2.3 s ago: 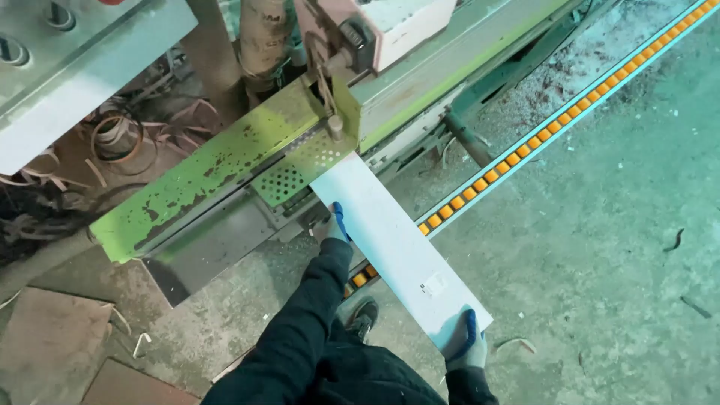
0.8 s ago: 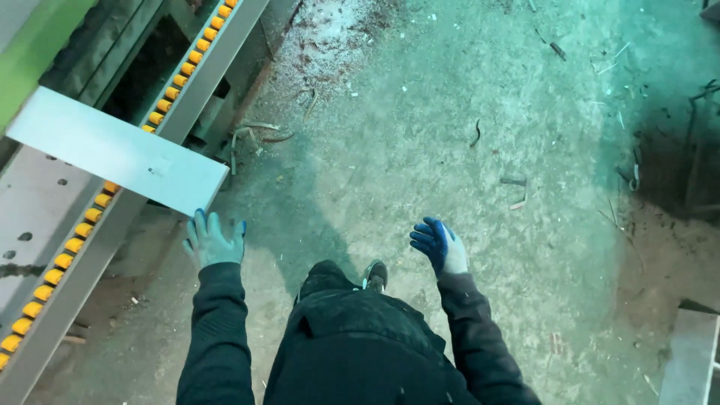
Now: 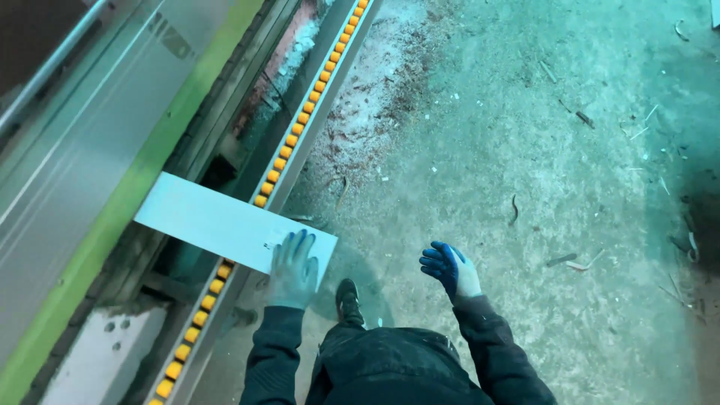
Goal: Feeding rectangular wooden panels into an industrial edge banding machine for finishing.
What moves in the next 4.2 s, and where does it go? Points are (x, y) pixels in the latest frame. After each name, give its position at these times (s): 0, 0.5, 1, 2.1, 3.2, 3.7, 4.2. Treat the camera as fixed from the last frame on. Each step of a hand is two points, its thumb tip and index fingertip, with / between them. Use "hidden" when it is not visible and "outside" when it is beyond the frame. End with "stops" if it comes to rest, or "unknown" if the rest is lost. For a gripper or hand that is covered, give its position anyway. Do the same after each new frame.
white rectangular wooden panel: (234, 228) (260, 172) (284, 131) (329, 34) outside outside outside
left hand: (314, 260)/(315, 234) (349, 231)/(348, 203) (362, 170)/(360, 152) (397, 79)/(394, 58) (434, 5)/outside outside outside
right hand: (444, 243)/(432, 242) (451, 223)/(439, 224) (474, 139)/(462, 142) (505, 81)/(492, 89) (509, 5)/(496, 12) outside outside

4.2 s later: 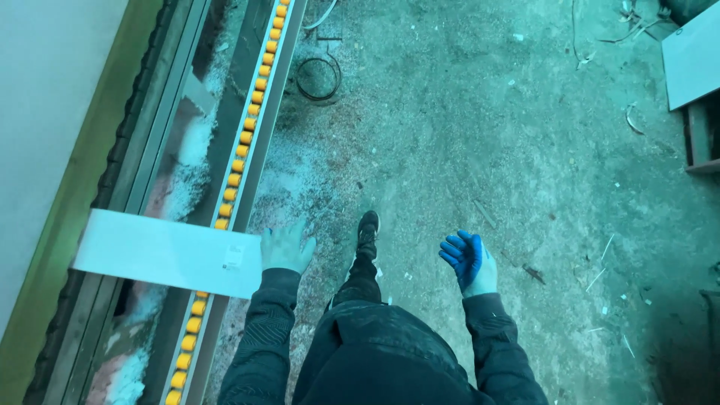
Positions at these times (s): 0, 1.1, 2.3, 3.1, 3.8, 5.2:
white rectangular wooden panel: (182, 254) (220, 115) outside outside outside outside
left hand: (313, 237)/(305, 219) (344, 115)/(337, 111) outside outside outside outside
right hand: (474, 234)/(459, 231) (469, 70)/(455, 74) outside outside outside outside

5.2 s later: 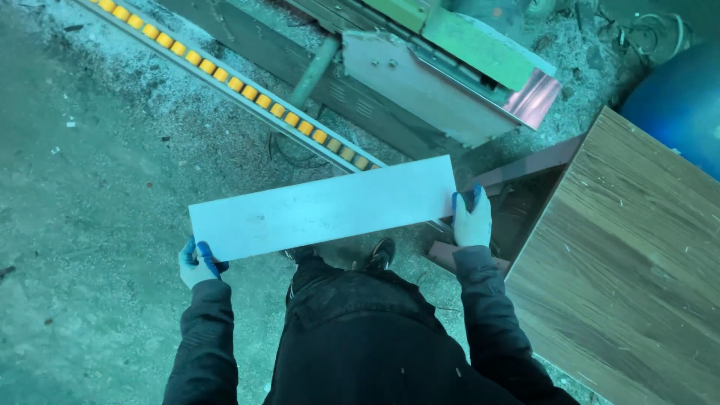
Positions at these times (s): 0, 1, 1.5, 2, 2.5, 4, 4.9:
white rectangular wooden panel: (324, 208) (15, 192) outside outside outside outside outside
left hand: (199, 238)/(190, 238) outside outside outside outside outside outside
right hand: (458, 192)/(479, 184) (172, 50)/(179, 52) outside outside outside outside outside

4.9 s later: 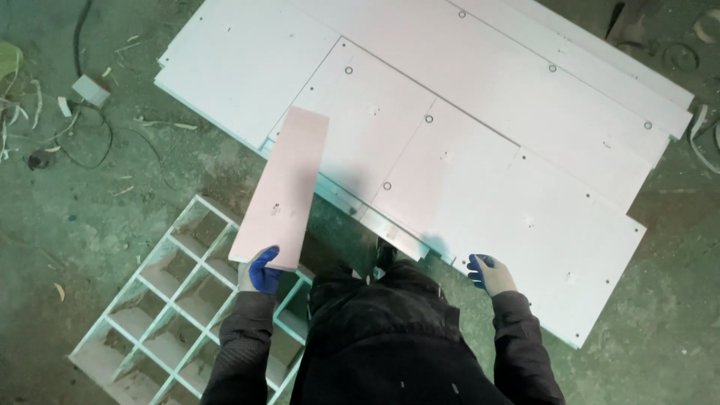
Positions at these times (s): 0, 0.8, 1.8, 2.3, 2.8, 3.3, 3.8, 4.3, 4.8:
white rectangular wooden panel: (283, 187) (302, 70) (312, 87) (313, 85) (307, 84) stops
left hand: (258, 252)/(270, 237) (274, 122)/(273, 119) (303, 100)/(293, 93) (302, 97)/(293, 90) (363, 135)/(363, 129) (460, 282)/(463, 274) outside outside outside
right hand: (470, 253)/(472, 257) (399, 260)/(399, 266) (367, 273)/(368, 278) (356, 271)/(354, 276) (366, 233)/(373, 242) (453, 351)/(456, 355) outside outside outside

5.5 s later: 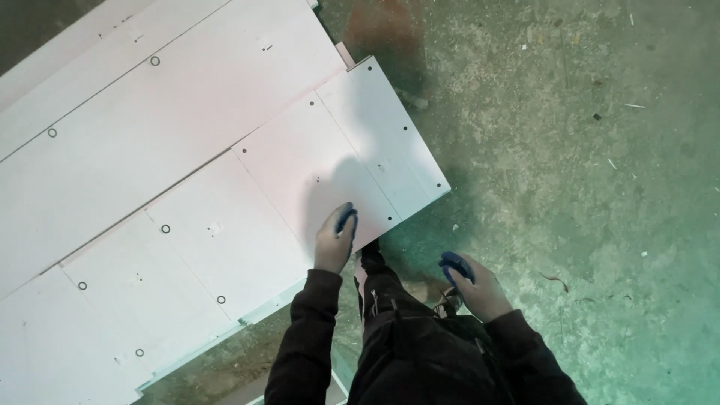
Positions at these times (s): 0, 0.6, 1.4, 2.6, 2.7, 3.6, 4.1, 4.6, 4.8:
left hand: (353, 218)/(350, 203) (353, 192)/(351, 178) outside/(586, 394) (718, 394)/(705, 377) (707, 398)/(696, 379) outside outside outside outside
right hand: (444, 268)/(442, 257) (434, 254)/(439, 242) outside outside outside outside outside outside outside

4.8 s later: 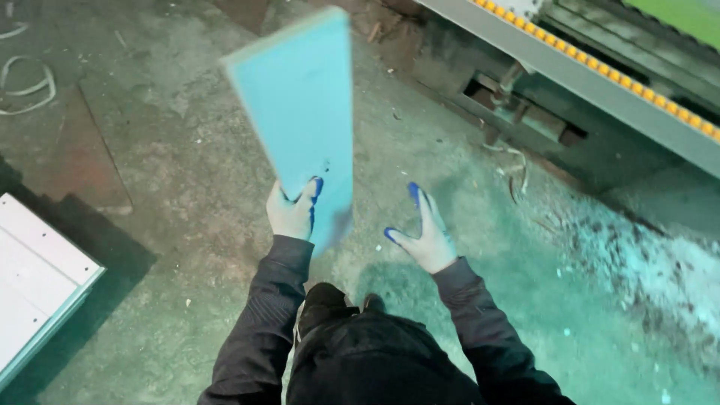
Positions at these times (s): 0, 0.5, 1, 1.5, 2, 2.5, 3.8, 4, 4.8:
white rectangular wooden panel: (306, 152) (302, 27) outside outside outside outside outside outside outside
left hand: (319, 181)/(299, 177) (328, 74)/(324, 62) outside outside outside outside outside outside outside
right hand: (388, 232)/(415, 185) (350, 68)/(353, 36) outside outside outside outside outside outside (416, 12)/(428, 22)

